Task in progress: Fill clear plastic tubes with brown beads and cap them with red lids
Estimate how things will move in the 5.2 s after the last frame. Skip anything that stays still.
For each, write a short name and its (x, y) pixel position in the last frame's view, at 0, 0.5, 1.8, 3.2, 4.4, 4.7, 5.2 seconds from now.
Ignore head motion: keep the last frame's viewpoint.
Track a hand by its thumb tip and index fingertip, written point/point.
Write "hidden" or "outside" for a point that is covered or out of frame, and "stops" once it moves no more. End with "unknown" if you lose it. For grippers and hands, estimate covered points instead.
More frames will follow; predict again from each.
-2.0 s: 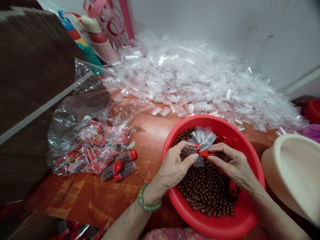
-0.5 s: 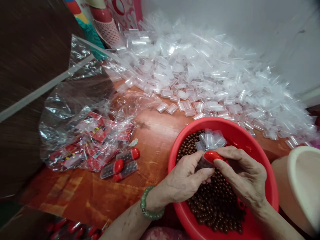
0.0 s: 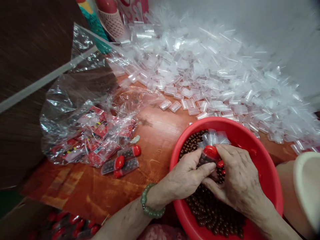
clear plastic tube with brown beads: (206, 161) (206, 162) (116, 155) stops
red lid: (210, 152) (208, 153) (126, 148) stops
clear plastic tube with brown beads: hidden hidden (205, 170) hidden (210, 177) (211, 174) (212, 174)
left hand: (219, 165)/(219, 165) (228, 167)/(220, 168) (195, 177)/(208, 168) (202, 173)/(205, 163) (212, 185)/(217, 160) (212, 181)/(219, 160) (212, 181)/(221, 159)
right hand: (202, 172)/(213, 145) (200, 172)/(209, 145) (215, 170)/(206, 165) (201, 201)/(192, 197) (219, 186)/(214, 174) (220, 186)/(224, 175) (221, 192)/(211, 163)

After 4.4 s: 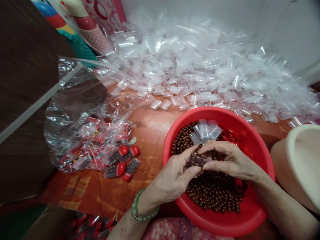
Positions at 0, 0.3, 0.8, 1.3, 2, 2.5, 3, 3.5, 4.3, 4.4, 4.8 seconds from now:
clear plastic tube with brown beads: (197, 161) (198, 159) (197, 158) (192, 158) (192, 161) (193, 160) (201, 166) (196, 159) stops
red lid: hidden hidden hidden hidden hidden hidden hidden hidden (219, 140) (214, 144) (208, 155)
left hand: (199, 168)/(204, 146) (199, 164)/(205, 145) (199, 164)/(206, 143) (198, 160)/(204, 149) (202, 162)/(209, 156) (202, 162)/(208, 156) (200, 166)/(209, 156) (200, 165)/(207, 154) (199, 176)/(203, 149) (200, 175)/(204, 149) (202, 172)/(206, 153)
right hand: (204, 167)/(200, 157) (205, 167)/(209, 157) (205, 172)/(194, 148) (200, 182)/(192, 141) (201, 176)/(191, 150) (201, 185)/(187, 150) (230, 145)/(227, 132) (222, 153)/(210, 151) (224, 125)/(222, 127) (217, 128)/(216, 131) (209, 143)/(203, 139)

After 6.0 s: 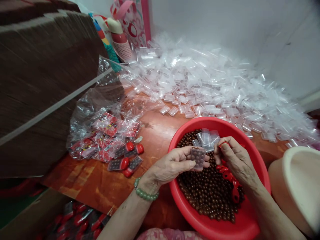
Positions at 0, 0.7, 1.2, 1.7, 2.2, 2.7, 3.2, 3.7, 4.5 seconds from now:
clear plastic tube with brown beads: (198, 158) (199, 163) (199, 163) (197, 159) (195, 157) (199, 158) (197, 155) (195, 155) (196, 152)
red lid: (223, 145) (217, 150) (213, 153) (216, 146) (215, 145) (215, 143) (203, 144) (200, 142) (199, 142)
left hand: (200, 166)/(207, 153) (202, 168)/(211, 167) (206, 169)/(208, 171) (201, 166)/(210, 160) (200, 167)/(207, 151) (202, 170)/(210, 152) (204, 167)/(211, 155) (194, 153)/(205, 151) (202, 163)/(211, 152)
right hand: (221, 144)/(218, 150) (207, 159)/(198, 154) (205, 158)/(200, 155) (210, 148)/(208, 145) (213, 144)/(206, 139) (211, 144)/(210, 135) (201, 145)/(202, 143) (199, 145)/(200, 142) (198, 143)/(199, 142)

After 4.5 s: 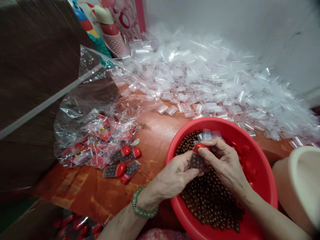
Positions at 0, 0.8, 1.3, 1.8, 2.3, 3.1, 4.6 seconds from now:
clear plastic tube with brown beads: (198, 161) (197, 160) (199, 164) (189, 165) (162, 163) (127, 159) (127, 159)
red lid: (202, 149) (198, 148) (200, 152) (190, 153) (164, 152) (131, 149) (131, 149)
left hand: (205, 173)/(214, 159) (204, 169)/(212, 157) (205, 172)/(217, 160) (192, 168)/(196, 147) (147, 136)/(152, 127) (177, 123)/(177, 124) (191, 147)/(197, 143)
right hand: (199, 149)/(200, 148) (191, 169)/(194, 143) (193, 170)/(194, 146) (188, 182)/(191, 148) (195, 166)/(191, 155) (201, 157)/(198, 153) (192, 182)/(186, 177)

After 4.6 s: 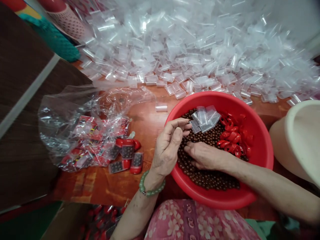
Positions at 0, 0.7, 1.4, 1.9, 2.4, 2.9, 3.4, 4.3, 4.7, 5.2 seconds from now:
clear plastic tube with brown beads: hidden (196, 146) (196, 136) (189, 129) (189, 132) (189, 133) (190, 134) (187, 133) (184, 133) (183, 132)
red lid: hidden hidden hidden hidden hidden hidden (227, 135) (208, 138) (203, 141) (204, 142)
left hand: (181, 128)/(188, 123) (187, 129)/(194, 125) (202, 142)/(206, 125) (195, 134)/(198, 124) (196, 137)/(197, 130) (199, 143)/(196, 126) (201, 146)/(199, 126) (201, 141)/(201, 127) (197, 139)/(195, 132) (203, 139)/(196, 131)
right hand: (193, 159)/(187, 156) (199, 164)/(188, 144) (201, 139)/(193, 121) (200, 141)/(197, 113) (215, 134)/(209, 122) (230, 145)/(220, 145) (233, 137)/(230, 131) (202, 140)/(199, 131) (202, 148)/(193, 133) (209, 146)/(195, 132)

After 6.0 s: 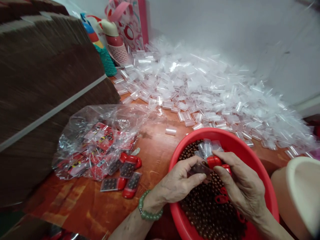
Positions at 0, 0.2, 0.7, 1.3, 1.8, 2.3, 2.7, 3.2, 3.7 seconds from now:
clear plastic tube with brown beads: (201, 169) (200, 170) (201, 168) (203, 169) (201, 171) (205, 170) (208, 170) (204, 172) (195, 194)
red lid: (214, 161) (210, 161) (207, 163) (207, 160) (205, 162) (209, 160) (213, 157) (208, 161) (196, 176)
left hand: (208, 176)/(211, 174) (207, 177)/(207, 177) (207, 172)/(206, 179) (212, 177)/(210, 180) (211, 177)/(210, 179) (198, 156)/(202, 148) (204, 162)/(207, 152) (211, 187)/(213, 165) (205, 221)/(201, 176)
right hand: (217, 166)/(211, 151) (214, 168)/(207, 151) (202, 182)/(204, 151) (198, 178)/(205, 149) (196, 180)/(200, 152) unknown

